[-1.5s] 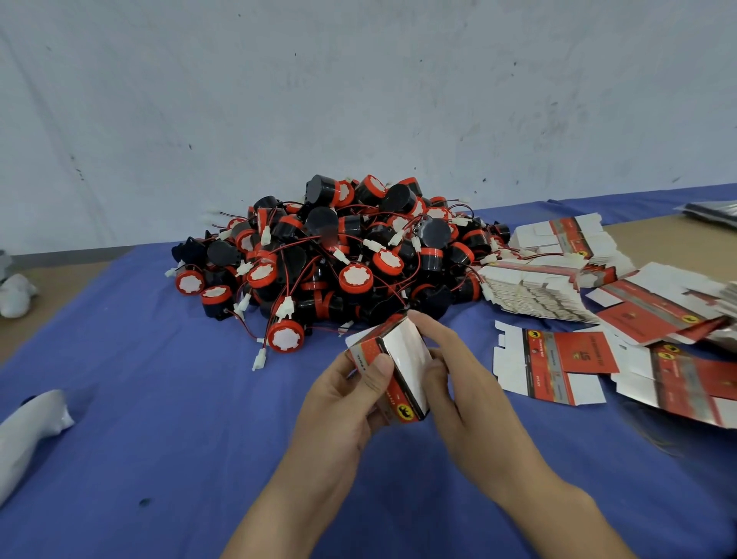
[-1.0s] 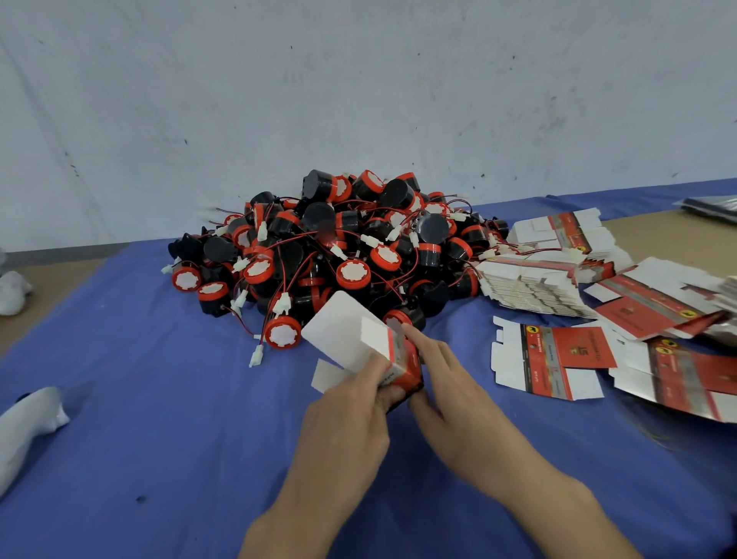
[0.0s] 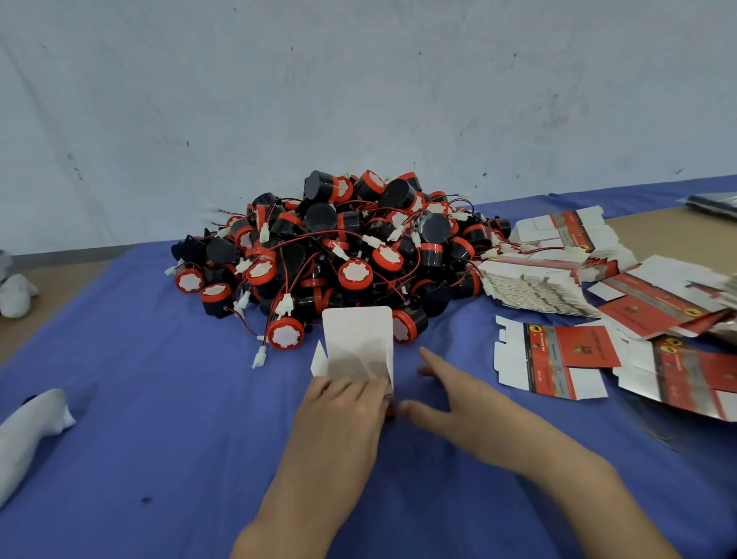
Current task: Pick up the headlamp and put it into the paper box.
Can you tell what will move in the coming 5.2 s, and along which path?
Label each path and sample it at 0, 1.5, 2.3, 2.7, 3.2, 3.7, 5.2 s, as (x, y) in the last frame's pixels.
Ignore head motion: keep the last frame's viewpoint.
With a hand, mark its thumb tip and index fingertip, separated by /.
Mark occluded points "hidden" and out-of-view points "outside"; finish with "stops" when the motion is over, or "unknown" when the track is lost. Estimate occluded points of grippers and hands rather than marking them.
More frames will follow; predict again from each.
black and red headlamp: (408, 323) (431, 333) (403, 347) (404, 367) (392, 360) (399, 330) (353, 380)
left hand: (378, 417)/(385, 413) (364, 373)/(376, 349) (349, 355)/(354, 330) (374, 361)/(384, 338) (351, 352)/(374, 328) (379, 347)/(383, 325) (340, 362)/(328, 367)
right hand: (398, 407)/(419, 342) (418, 347)/(431, 312) (405, 381)/(407, 291) (386, 393)/(390, 341) (382, 375)/(399, 331) (389, 350)/(415, 315) (355, 415)/(339, 343)

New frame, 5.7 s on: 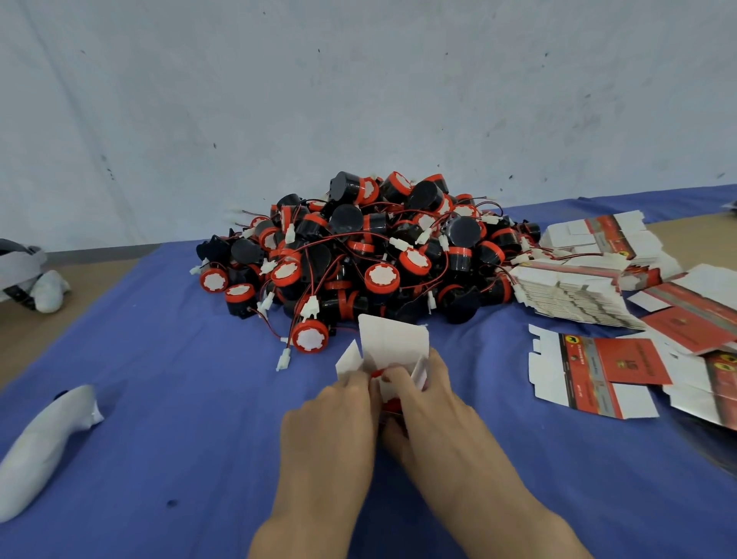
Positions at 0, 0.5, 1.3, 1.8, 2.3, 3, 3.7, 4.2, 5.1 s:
red and white paper box: (389, 380) (391, 380) (389, 386) (385, 391) (383, 394) (382, 395) (385, 369) (381, 357) (381, 407)
left hand: (357, 381)/(364, 390) (374, 394)/(370, 373) (380, 366)/(380, 350) (343, 416)/(352, 384) (350, 406)/(353, 394) (348, 428)/(359, 379) (398, 380)/(407, 369) (417, 367)/(403, 373) (330, 369)/(341, 362)
right hand: (395, 413)/(384, 383) (384, 409)/(381, 362) (382, 426)/(376, 374) (378, 414)/(376, 374) (378, 419)/(374, 375) (378, 420)/(375, 372) (387, 421)/(381, 379) (391, 425)/(378, 382) (414, 364)/(416, 355)

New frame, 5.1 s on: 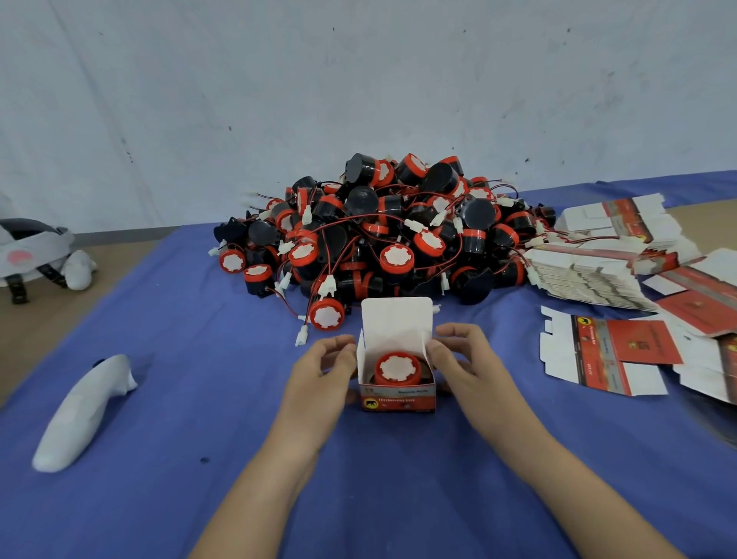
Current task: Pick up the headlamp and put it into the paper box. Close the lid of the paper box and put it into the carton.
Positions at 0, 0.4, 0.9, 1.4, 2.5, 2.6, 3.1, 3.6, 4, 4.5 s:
left hand: (349, 344)/(358, 337) (380, 353)/(383, 337) (374, 361)/(382, 349) (355, 364)/(385, 361) (403, 402)/(407, 373) (400, 402)/(406, 371) (394, 375)/(407, 353) (396, 385)/(394, 381) (390, 388)/(398, 387) (399, 405)/(401, 384)
right hand: (429, 339)/(431, 331) (416, 355)/(415, 337) (418, 356)/(416, 352) (445, 361)/(411, 356) (410, 396)/(396, 369) (411, 396)/(397, 366) (416, 380)/(401, 360) (414, 389)/(398, 365) (417, 410)/(399, 376) (424, 395)/(398, 377)

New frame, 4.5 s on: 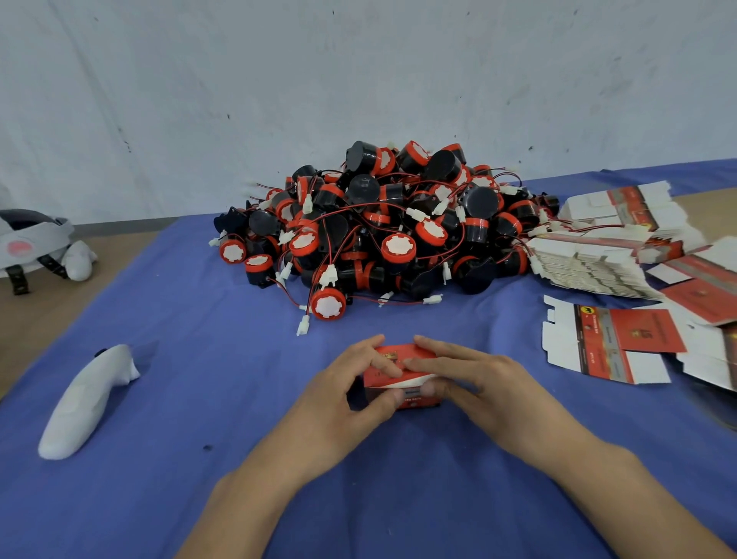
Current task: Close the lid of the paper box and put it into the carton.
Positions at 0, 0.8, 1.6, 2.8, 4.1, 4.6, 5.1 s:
red and white paper box: (402, 376) (403, 375) (413, 349) (415, 359) hidden hidden hidden
left hand: (401, 393)/(402, 372) (399, 390)/(408, 375) (374, 317)/(402, 326) (368, 322)/(397, 346) unknown
right hand: (425, 383)/(400, 366) (431, 388)/(427, 362) (418, 323)/(406, 320) (444, 314)/(422, 356) unknown

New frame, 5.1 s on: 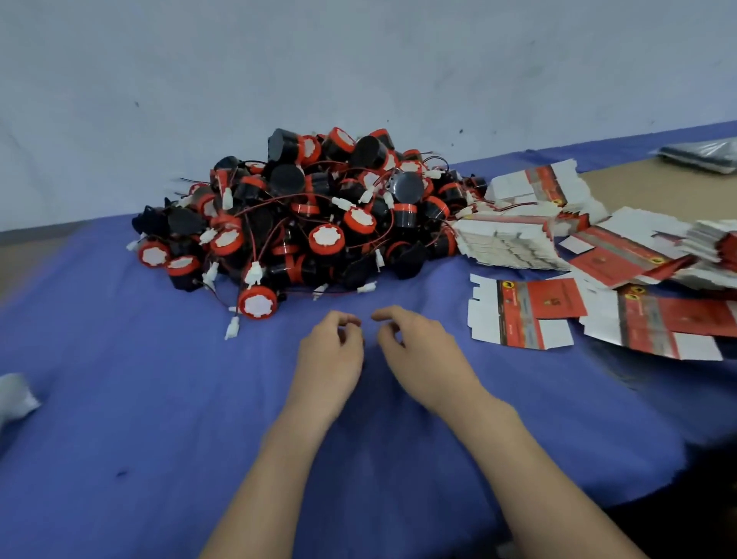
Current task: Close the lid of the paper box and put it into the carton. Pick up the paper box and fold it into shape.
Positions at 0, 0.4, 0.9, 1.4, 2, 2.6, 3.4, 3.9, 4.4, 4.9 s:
red and white paper box: (524, 311) (524, 311) (531, 306) (437, 314) (398, 291) (388, 310) (377, 324) (381, 324) (422, 280) (358, 267)
left hand: (351, 323)/(365, 317) (363, 322)/(375, 322) (364, 329)/(378, 329) (365, 323)/(375, 314) (369, 280)/(360, 262) (397, 340)/(416, 292) (418, 335)/(351, 264) (420, 323)/(352, 257) (381, 306)/(353, 261) (409, 311)/(342, 256)
right hand: (390, 321)/(377, 310) (430, 311)/(424, 291) (448, 319)/(483, 286) (381, 327)/(392, 310) (449, 242)/(424, 253) (401, 275)/(422, 237) (399, 282)/(363, 258) (406, 275)/(382, 243) (423, 258)/(504, 217) (410, 281)/(392, 237)

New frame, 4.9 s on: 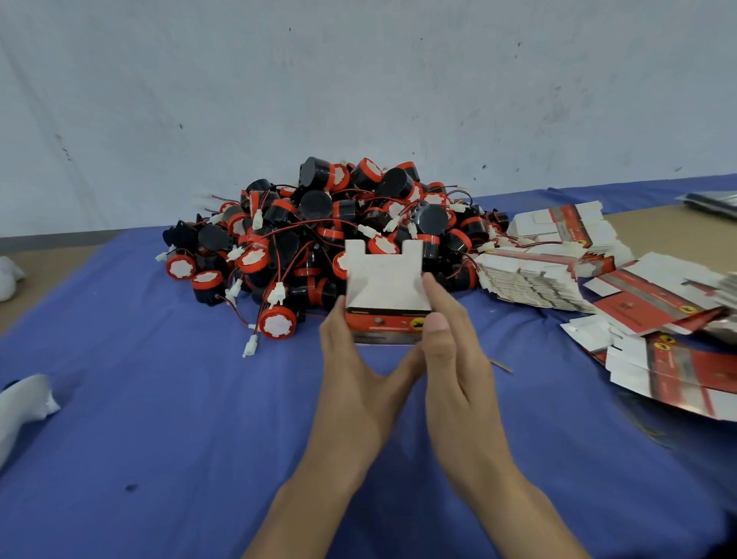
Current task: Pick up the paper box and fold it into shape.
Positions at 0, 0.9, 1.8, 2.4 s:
red and white paper box: (386, 297) (410, 344) (410, 358) (412, 358)
left hand: (434, 345)/(368, 285) (410, 336)/(414, 296) (411, 344)/(410, 301) (406, 339)/(403, 297)
right hand: (441, 316)/(422, 271) (430, 322)/(412, 281) (421, 324)/(401, 290) (419, 323)/(396, 310)

